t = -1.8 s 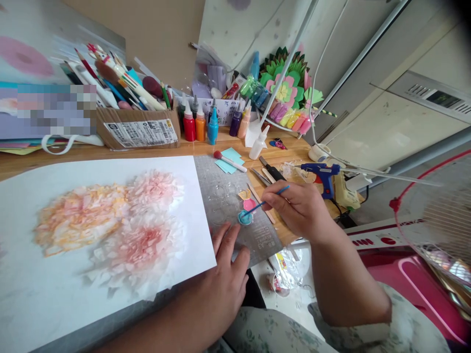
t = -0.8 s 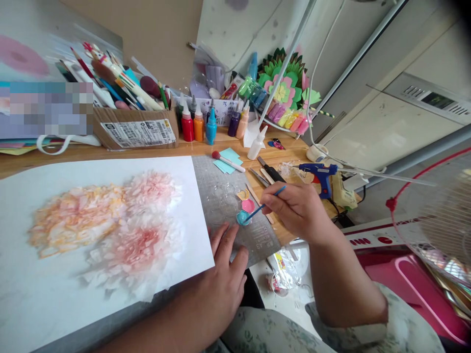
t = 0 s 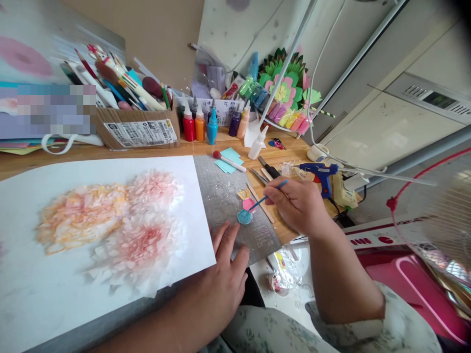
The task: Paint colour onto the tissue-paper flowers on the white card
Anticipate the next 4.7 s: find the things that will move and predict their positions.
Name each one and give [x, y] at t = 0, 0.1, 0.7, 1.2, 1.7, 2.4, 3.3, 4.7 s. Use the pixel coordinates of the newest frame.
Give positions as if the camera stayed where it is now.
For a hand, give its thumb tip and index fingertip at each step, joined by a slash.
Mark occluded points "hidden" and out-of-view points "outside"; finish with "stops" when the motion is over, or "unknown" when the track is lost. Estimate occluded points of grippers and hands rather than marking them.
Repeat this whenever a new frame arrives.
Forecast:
thin blue paintbrush: [264, 198] [267, 202] [253, 200] [264, 205] [266, 201] [270, 206] [271, 203] [288, 214]
left hand: [247, 268]/[242, 256] [246, 268]/[242, 256] [243, 271]/[242, 258] [244, 270]/[244, 257] [247, 266]/[244, 241] [248, 267]/[244, 241] [247, 265]/[244, 239] [242, 262]/[246, 237]
right hand: [265, 191]/[266, 205] [264, 191]/[266, 205] [248, 188]/[255, 201] [256, 192]/[264, 205] [258, 189]/[266, 205] [265, 198]/[269, 209] [271, 200]/[271, 213] [294, 203]/[289, 190]

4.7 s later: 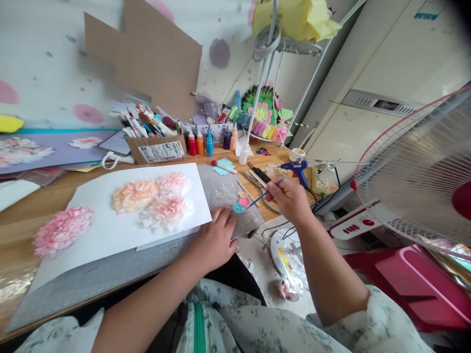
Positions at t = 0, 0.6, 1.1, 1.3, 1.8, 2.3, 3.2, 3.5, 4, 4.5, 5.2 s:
thin blue paintbrush: [263, 194] [274, 197] [276, 201] [277, 203] [254, 208] [224, 214] [217, 203] [219, 201] [219, 203] [200, 214] [198, 217]
white card with tissue-paper flowers: [132, 213] [132, 213] [132, 213] [132, 213] [132, 213] [132, 213] [132, 213] [132, 213] [129, 221] stops
left hand: [235, 234]/[238, 218] [221, 253]/[230, 248] [193, 253]/[201, 256] [189, 248]/[194, 249] [176, 242]/[187, 243] [163, 239]/[174, 243] [150, 267]/[154, 252] [147, 264]/[150, 249] [121, 259]/[125, 260] [122, 263]/[130, 262] [120, 264]/[130, 263]
right hand: [264, 184]/[264, 178] [285, 188]/[283, 184] unknown

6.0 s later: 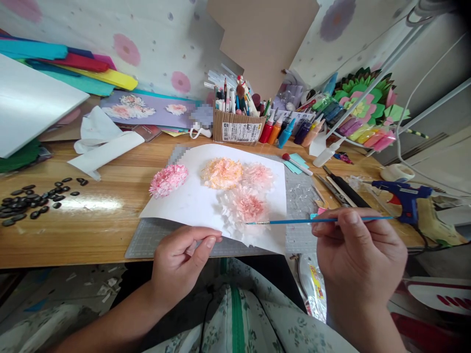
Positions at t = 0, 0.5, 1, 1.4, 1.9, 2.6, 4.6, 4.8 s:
left hand: [210, 236]/[220, 238] [210, 236]/[219, 238] [211, 235]/[220, 237] [210, 236]/[219, 238] [210, 236]/[219, 238] [211, 235]/[220, 237] [203, 239]/[211, 234] [205, 240]/[214, 234]

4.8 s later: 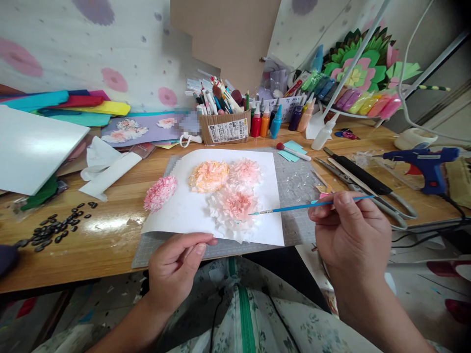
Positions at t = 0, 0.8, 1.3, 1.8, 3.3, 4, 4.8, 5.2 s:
thin blue paintbrush: [313, 205] [324, 204] [337, 205] [314, 205] [304, 200] [297, 203] [299, 193] [293, 194]
right hand: [335, 192]/[333, 203] [349, 189]/[344, 202] [359, 193]/[356, 205] [336, 191]/[332, 202] [327, 187]/[325, 197] [322, 189]/[323, 199] [319, 178]/[322, 191] [317, 177]/[320, 189]

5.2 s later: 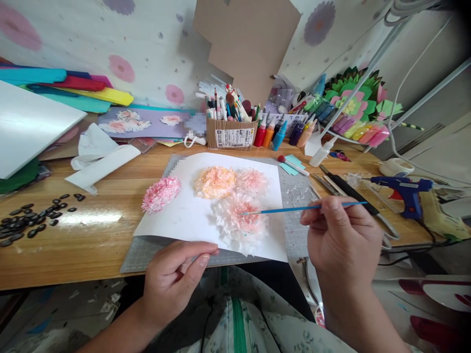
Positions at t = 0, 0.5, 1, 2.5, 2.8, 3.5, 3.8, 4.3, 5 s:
thin blue paintbrush: [302, 208] [299, 209] [299, 208] [385, 233] [417, 228] [306, 201] [300, 199] [300, 201] [302, 205]
right hand: [330, 195]/[328, 206] [321, 197]/[319, 206] [319, 202]/[316, 206] [394, 229]/[390, 232] [460, 226]/[438, 234] [334, 189]/[330, 200] [325, 189]/[321, 199] [320, 189]/[317, 200] [328, 196]/[324, 205]

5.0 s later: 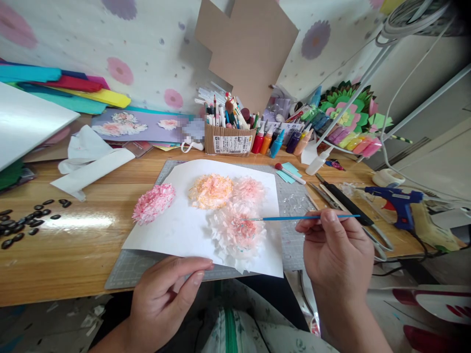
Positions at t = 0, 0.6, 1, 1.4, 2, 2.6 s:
thin blue paintbrush: [300, 218] [312, 222] [315, 221] [313, 220] [317, 227] [332, 245]
right hand: [326, 210]/[322, 218] [337, 215]/[330, 223] [340, 215]/[334, 222] [339, 216]/[332, 222] [338, 222]/[330, 227] [345, 245]/[339, 244]

